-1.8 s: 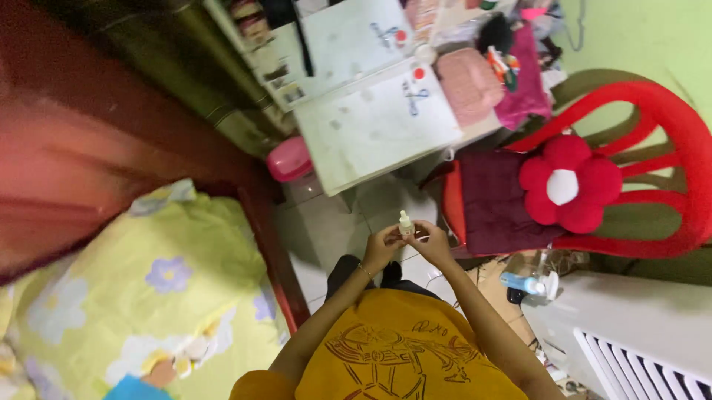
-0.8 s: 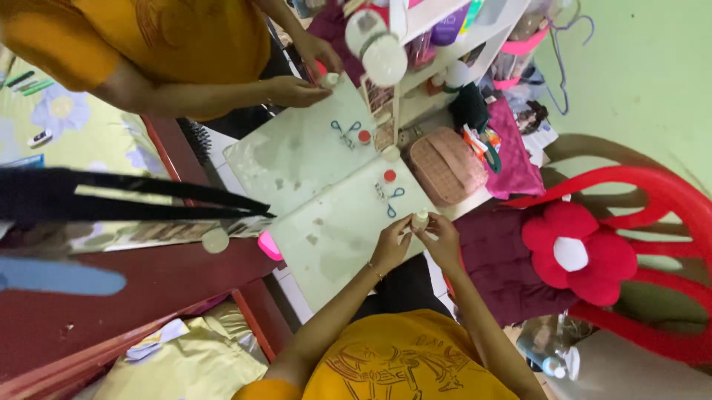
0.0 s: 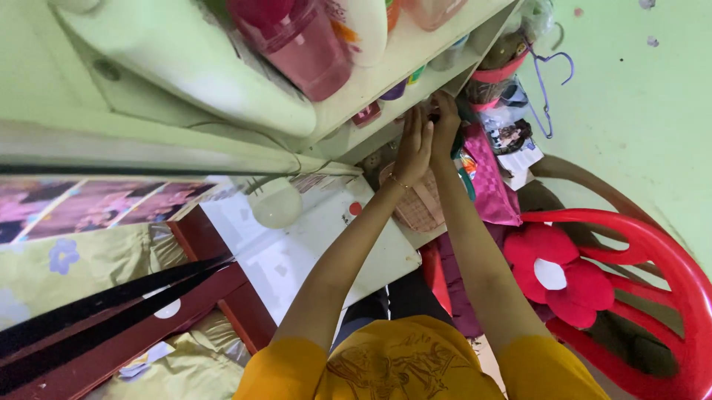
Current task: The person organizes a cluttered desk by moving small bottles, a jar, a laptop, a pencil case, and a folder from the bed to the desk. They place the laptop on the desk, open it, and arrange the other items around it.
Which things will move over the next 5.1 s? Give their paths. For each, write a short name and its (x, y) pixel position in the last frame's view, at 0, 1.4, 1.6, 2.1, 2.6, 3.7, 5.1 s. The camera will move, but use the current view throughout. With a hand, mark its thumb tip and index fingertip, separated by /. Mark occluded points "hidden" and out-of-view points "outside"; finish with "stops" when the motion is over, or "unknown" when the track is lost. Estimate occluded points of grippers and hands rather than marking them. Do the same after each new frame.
left hand: (431, 124)/(417, 102) (328, 378)/(340, 367) outside outside outside outside outside
right hand: (425, 110)/(432, 93) outside outside outside outside outside outside/(370, 394)

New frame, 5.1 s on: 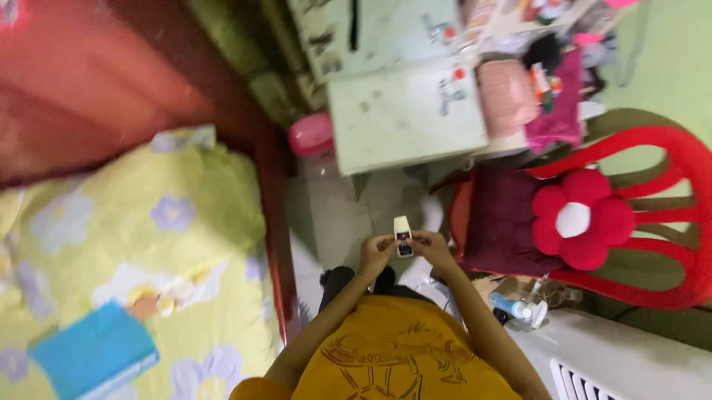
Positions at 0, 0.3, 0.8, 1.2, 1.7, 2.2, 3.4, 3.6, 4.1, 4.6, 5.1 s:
white bottle with dark label: (403, 237) (430, 208) (467, 115) (528, 42) (534, 4) hidden hidden hidden hidden hidden hidden
left hand: (398, 242)/(396, 238) (423, 214)/(420, 210) (453, 123)/(459, 111) (508, 73)/(509, 45) (527, 37)/(516, 17) (519, 37)/(509, 20) (433, 171)/(433, 167) (409, 215)/(405, 213) (363, 308)/(355, 302) (259, 340)/(259, 337) (204, 331)/(205, 325)
right hand: (409, 242)/(406, 235) (432, 216)/(429, 209) (461, 134)/(464, 129) (514, 67)/(525, 58) (523, 16)/(531, 12) (522, 13)/(527, 12) (428, 174)/(420, 172) (395, 208)/(379, 214) (340, 327)/(330, 347) (227, 322)/(235, 322) (166, 304)/(170, 281)

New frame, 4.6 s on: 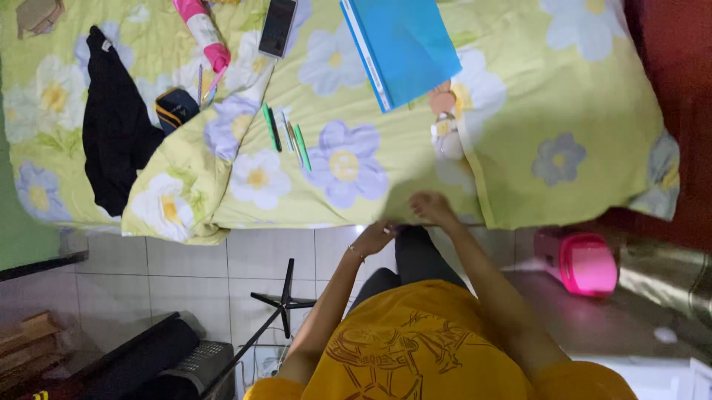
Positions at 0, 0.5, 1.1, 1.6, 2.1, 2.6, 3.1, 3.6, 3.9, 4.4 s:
cream bottle with white cap: (444, 127) (450, 121) (395, 156) (420, 173) (474, 323) outside outside outside outside outside
left hand: (394, 233)/(394, 226) (409, 169)/(412, 164) (386, 163)/(391, 149) (409, 177)/(416, 166) (463, 317)/(474, 312) outside outside outside outside outside
right hand: (415, 197)/(413, 202) (439, 115)/(463, 119) (395, 162)/(400, 158) (417, 180)/(425, 169) (467, 326)/(482, 320) outside outside outside outside outside

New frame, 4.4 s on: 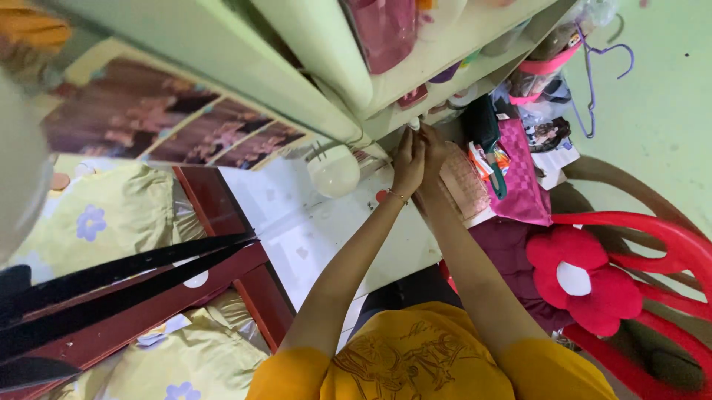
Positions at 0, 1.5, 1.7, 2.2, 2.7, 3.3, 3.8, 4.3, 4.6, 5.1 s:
round brown makeup puff: (59, 181) (59, 181) (59, 181) (59, 181) (59, 181) outside outside outside stops
left hand: (422, 141)/(412, 124) (369, 347)/(362, 336) outside/(361, 387) outside outside outside outside outside outside outside
right hand: (414, 135)/(419, 123) (351, 370)/(340, 379) outside outside outside outside outside outside outside outside

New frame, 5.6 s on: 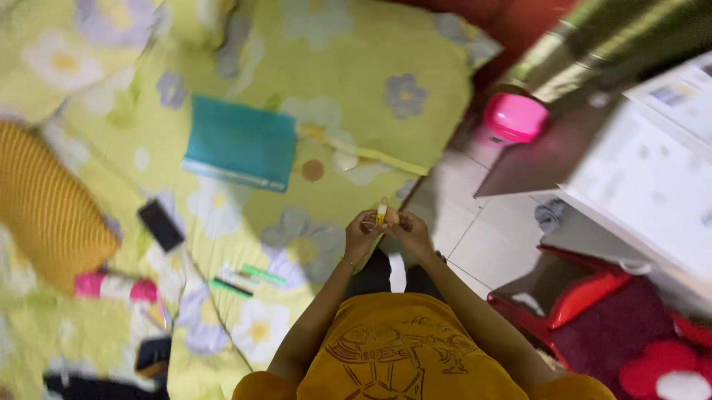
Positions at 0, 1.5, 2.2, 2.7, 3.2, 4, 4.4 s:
small yellow tube with white cap: (380, 214) outside outside outside outside outside outside
beige makeup puff with loop: (390, 217) outside outside outside outside outside outside
left hand: (386, 224)/(378, 214) outside outside outside outside outside outside
right hand: (393, 224)/(394, 216) outside outside outside outside outside outside

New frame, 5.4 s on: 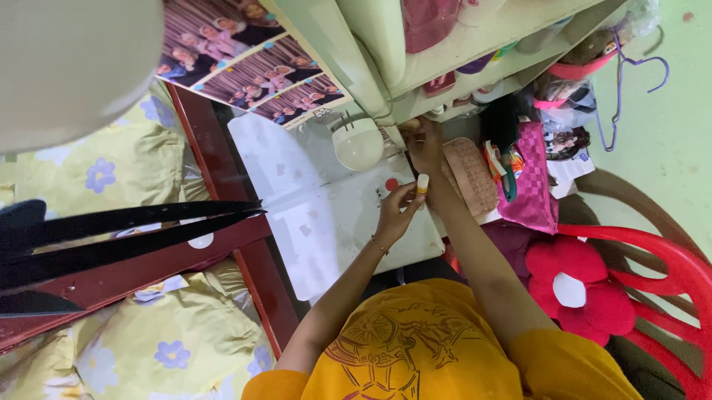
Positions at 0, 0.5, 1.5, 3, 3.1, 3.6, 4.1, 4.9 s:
small yellow tube with white cap: (422, 187) (420, 185) (459, 141) outside outside hidden hidden hidden
left hand: (423, 197)/(421, 183) (422, 196)/(420, 181) (448, 161)/(447, 135) (480, 189)/(472, 137) (452, 217)/(440, 178) (344, 318)/(348, 298) outside outside
right hand: (412, 137)/(416, 115) (410, 138)/(424, 114) (454, 154)/(463, 138) (485, 142)/(488, 127) (446, 188)/(441, 171) (344, 344)/(314, 332) outside (196, 391)/(204, 381)

